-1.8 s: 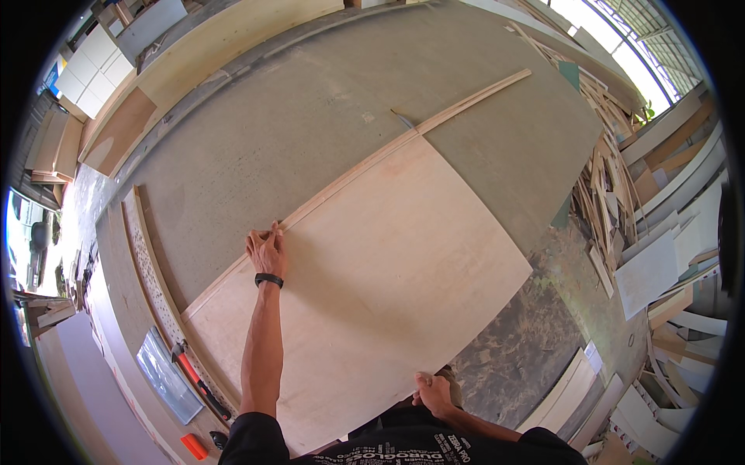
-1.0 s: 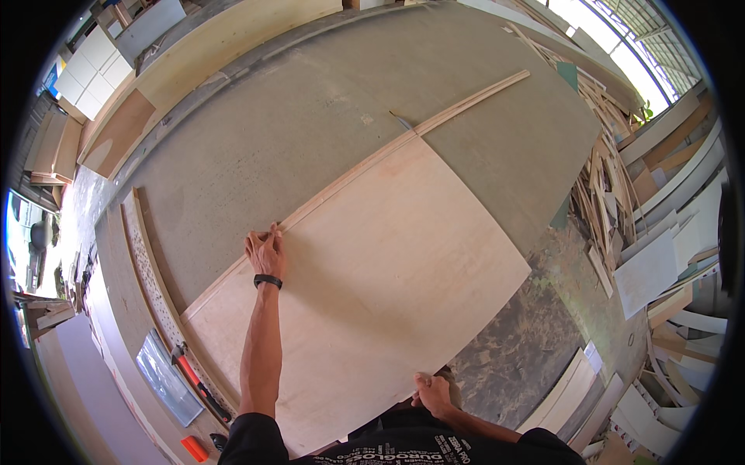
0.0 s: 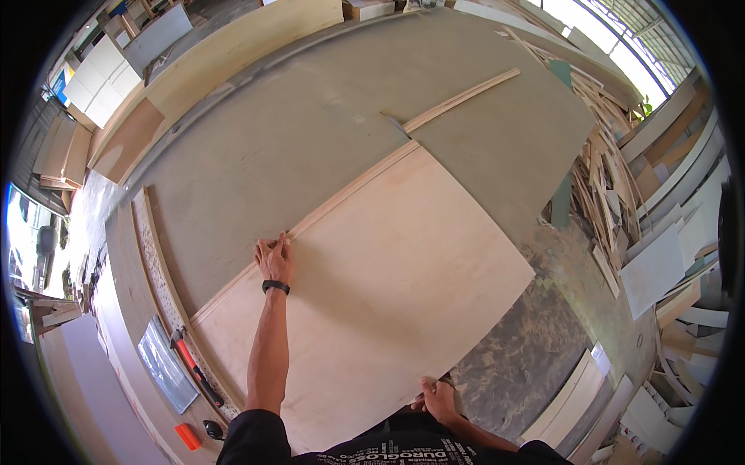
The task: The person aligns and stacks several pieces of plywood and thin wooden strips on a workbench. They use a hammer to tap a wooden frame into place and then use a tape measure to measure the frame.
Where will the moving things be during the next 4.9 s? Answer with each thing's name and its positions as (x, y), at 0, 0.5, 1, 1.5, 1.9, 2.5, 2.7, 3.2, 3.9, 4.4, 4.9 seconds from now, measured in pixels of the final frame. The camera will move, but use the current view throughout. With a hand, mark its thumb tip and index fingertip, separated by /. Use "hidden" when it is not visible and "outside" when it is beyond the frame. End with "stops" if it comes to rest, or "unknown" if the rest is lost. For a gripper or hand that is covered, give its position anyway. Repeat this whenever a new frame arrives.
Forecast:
bundle of long thin wood strips: (296, 230) (296, 237) (296, 230) (249, 349) (203, 440) (196, 411) (195, 416) (207, 430) stops
bundle of shorter thin wood strips: (464, 96) (464, 96) (464, 96) (464, 96) (464, 96) (464, 96) (464, 96) (464, 97) (512, 128) (387, 246) (324, 293)
left hand: (288, 243)/(285, 233) (288, 247)/(282, 242) (282, 242)/(280, 237) (252, 363)/(246, 362) (203, 438)/(197, 438) (193, 406)/(181, 412) (201, 418)/(186, 427) (364, 464)/outside (386, 445)/(372, 460) (357, 447)/(341, 456) outside
right hand: (421, 381)/(421, 394) (425, 381)/(421, 387) (428, 381)/(425, 385) (479, 344)/(477, 349) (490, 340)/(494, 345) (558, 330)/(559, 332) (565, 241)/(565, 242) (471, 108)/(466, 97) (525, 134)/(518, 127) (371, 263)/(362, 258) (303, 320)/(299, 312)

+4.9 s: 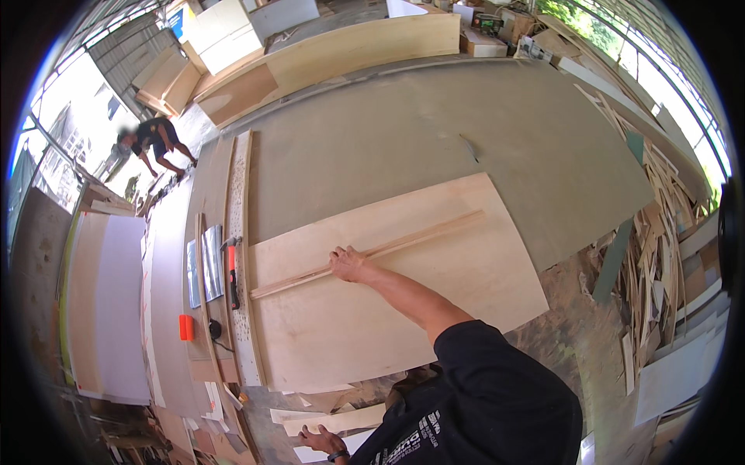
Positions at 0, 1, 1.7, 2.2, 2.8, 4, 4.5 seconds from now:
bundle of shorter thin wood strips: (367, 255) (463, 297) (581, 344) (639, 267) hidden hidden hidden
left hand: (319, 425)/(305, 426) (401, 344)/(387, 306) (555, 345)/(550, 333) (624, 276)/(620, 273) (674, 225)/(670, 233) (584, 451)/(586, 448) (552, 464)/outside
right hand: (340, 270)/(340, 264) (420, 308)/(422, 298) (588, 403)/(597, 401) (521, 438)/(515, 438) (570, 413)/(565, 412) (572, 388)/(571, 384) (575, 432)/(576, 427)

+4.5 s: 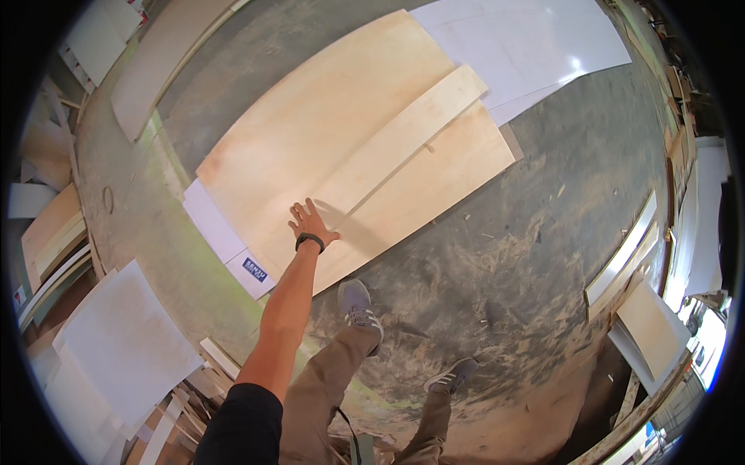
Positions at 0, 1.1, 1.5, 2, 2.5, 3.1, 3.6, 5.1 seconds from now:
narrow plywood plank: (399, 142) hidden outside outside outside (578, 459) (581, 461) (605, 454)
left hand: (338, 237)/(307, 200) outside unknown
right hand: (433, 425)/(432, 427) outside unknown

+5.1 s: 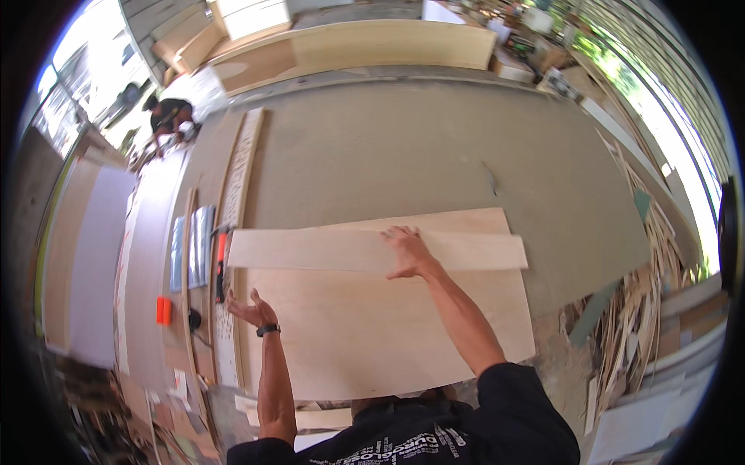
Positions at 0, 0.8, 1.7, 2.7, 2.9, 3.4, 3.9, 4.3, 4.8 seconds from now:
large plywood sheet: (384, 308) (384, 308) (372, 331) (382, 318) (382, 318) (382, 318) (389, 314) (388, 306) (385, 301)
narrow plywood plank: (378, 250) (376, 234) (365, 256) (366, 230) (371, 231) (378, 228) (379, 224) (376, 219) (378, 214)
left hand: (250, 291)/(230, 291) (270, 284)/(255, 266) (296, 408)/(294, 412) (276, 410)/(258, 412) (303, 301)/(293, 287) (378, 235)/(365, 214) (375, 231)/(359, 209) (372, 226)/(358, 204) (370, 220)/(357, 199)
right hand: (394, 277)/(385, 236) (369, 256)/(357, 222) (377, 276)/(362, 235) (362, 239)/(357, 218) (362, 241)/(363, 229) (406, 352)/(413, 350) (393, 412)/(384, 417) (390, 406)/(383, 410) (389, 400)/(382, 403)

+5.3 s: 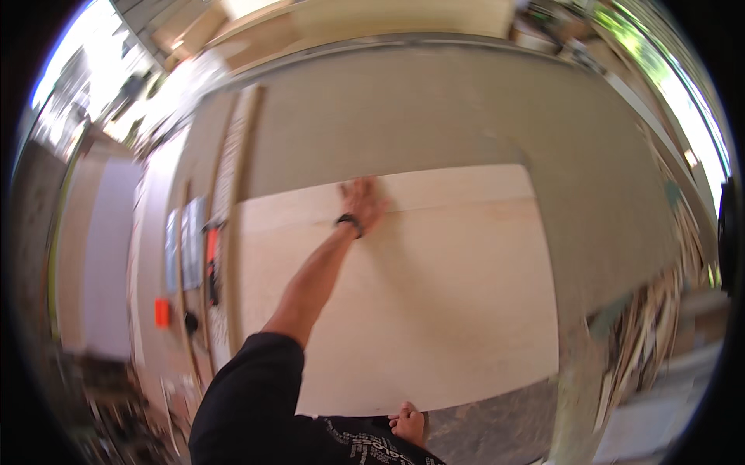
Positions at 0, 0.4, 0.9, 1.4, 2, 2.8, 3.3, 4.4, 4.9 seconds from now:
large plywood sheet: (396, 296) (401, 291) (391, 291) (399, 284) (399, 271) (399, 264) (397, 262) (395, 271) (395, 270)
narrow plywood plank: (382, 195) (376, 197) (375, 190) (378, 179) (384, 171) (385, 164) stops
left hand: (383, 200)/(366, 176) (387, 196)/(370, 173) (386, 190)/(369, 166) (380, 185)/(364, 161) (378, 179)/(364, 156) (378, 171)/(363, 149) (376, 170)/(362, 148) stops
right hand: (404, 402)/(395, 407) (412, 401)/(403, 409) (411, 396)/(401, 406) (404, 391)/(393, 399) (396, 383)/(387, 391) (395, 375)/(385, 387) (392, 373)/(380, 384) (386, 383)/(375, 395) (384, 385)/(378, 391)

